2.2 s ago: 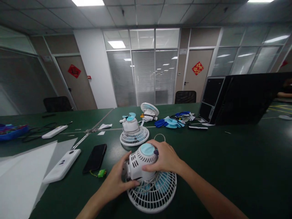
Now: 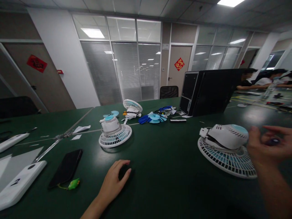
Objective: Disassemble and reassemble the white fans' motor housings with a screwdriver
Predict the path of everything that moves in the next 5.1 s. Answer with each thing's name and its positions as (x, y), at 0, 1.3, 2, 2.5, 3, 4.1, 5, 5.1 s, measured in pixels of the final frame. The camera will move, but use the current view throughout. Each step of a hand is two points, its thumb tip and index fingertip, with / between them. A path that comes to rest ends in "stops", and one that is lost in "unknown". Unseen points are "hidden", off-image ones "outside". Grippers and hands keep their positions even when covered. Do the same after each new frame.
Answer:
white fan with round motor housing: (114, 132) hidden (162, 146) (175, 150) (190, 154) (189, 155) (193, 150) (194, 150)
round light blue cap: (109, 118) (109, 118) (159, 123) (195, 129) hidden (247, 184) stops
small purple-handled screwdriver: (273, 142) (291, 160) (266, 157) (213, 131) hidden (207, 116) (211, 115) (212, 115)
right hand: (249, 129)/(264, 125) (265, 146)/(270, 145) (242, 145)/(245, 142) (202, 130)/(202, 126) unknown

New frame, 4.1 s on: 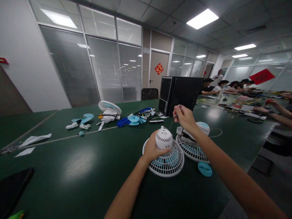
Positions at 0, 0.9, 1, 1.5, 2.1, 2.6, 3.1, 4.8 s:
white fan with round motor housing: (164, 153) (167, 147) (168, 146) (168, 146) (168, 146) (168, 146) (168, 146) (165, 139)
small purple-handled screwdriver: (175, 117) (178, 115) (180, 115) (175, 114) (172, 113) (172, 113) (172, 113) (192, 136)
left hand: (169, 150)/(161, 130) (170, 144)/(165, 127) (171, 143)/(163, 126) (173, 145)/(161, 127) (173, 144)/(162, 127) (172, 144)/(161, 127) (172, 144)/(161, 127) (164, 121)/(158, 118)
right hand: (175, 106)/(174, 114) (178, 109)/(178, 114) (178, 109)/(178, 114) (170, 111)/(173, 114) (168, 110)/(170, 114) (168, 112)/(170, 107) (168, 112)/(170, 108) (183, 133)/(184, 131)

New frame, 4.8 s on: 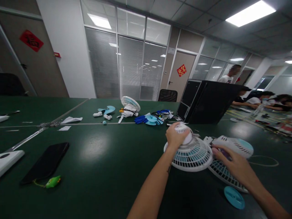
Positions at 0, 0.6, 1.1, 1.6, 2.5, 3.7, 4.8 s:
white fan with round motor housing: (188, 148) (188, 138) (210, 140) (212, 155) (140, 183) (132, 193) (132, 193)
small purple-handled screwdriver: (224, 153) hidden hidden hidden (189, 172) (147, 149) (149, 151)
left hand: (188, 128)/(180, 122) (174, 139)/(177, 139) unknown
right hand: (213, 146)/(212, 144) (193, 140)/(194, 133) (215, 132)/(219, 128) unknown

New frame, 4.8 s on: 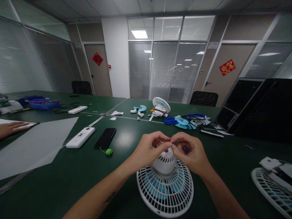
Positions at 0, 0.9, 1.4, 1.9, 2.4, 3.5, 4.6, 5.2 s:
white fan with round motor housing: (165, 181) (162, 178) (155, 176) (153, 176) (153, 176) (154, 173) stops
small purple-handled screwdriver: (185, 148) (179, 147) (167, 141) (166, 143) (165, 145) (160, 122) (159, 124) (159, 124)
left hand: (173, 144)/(172, 145) (166, 173)/(168, 144) (157, 168)/(161, 149) (157, 169)/(162, 147) (157, 169)/(161, 147) (160, 169)/(165, 146) stops
right hand: (171, 146)/(171, 146) (167, 144)/(164, 143) (158, 142)/(154, 143) (158, 142)/(154, 144) (159, 143)/(154, 145) (156, 115)/(155, 110) (155, 116)/(154, 111) (160, 114)/(154, 113)

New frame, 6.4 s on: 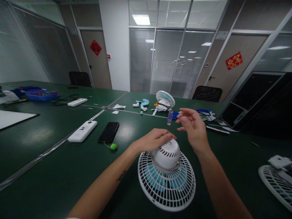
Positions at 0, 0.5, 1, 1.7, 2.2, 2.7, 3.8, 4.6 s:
round light blue cap: hidden hidden (205, 160) (186, 147) stops
small purple-handled screwdriver: (170, 119) (172, 120) (172, 120) (171, 119) (175, 120) (173, 119) (209, 125) (196, 160)
left hand: (173, 135)/(176, 140) (172, 136)/(177, 141) (173, 136)/(177, 141) (172, 136)/(176, 141) (176, 162)/(179, 142) (176, 163)/(179, 142) (167, 139)/(175, 139) (167, 139)/(174, 139)

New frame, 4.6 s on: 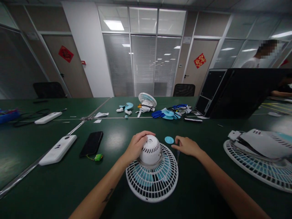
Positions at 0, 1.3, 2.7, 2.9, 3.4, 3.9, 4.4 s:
round light blue cap: (169, 140) (147, 141) stops
small purple-handled screwdriver: (178, 150) (173, 154) stops
left hand: (148, 137)/(155, 136) (155, 161)/(154, 137) (158, 156)/(155, 139) (157, 156)/(155, 136) (157, 150)/(155, 136) (155, 149)/(155, 134) (155, 147)/(155, 137)
right hand: (172, 145)/(176, 145) (149, 139)/(149, 139) (146, 140)/(146, 141) (150, 142)/(146, 140) (144, 139)/(152, 139) (147, 140)/(155, 141) (149, 139)/(152, 140)

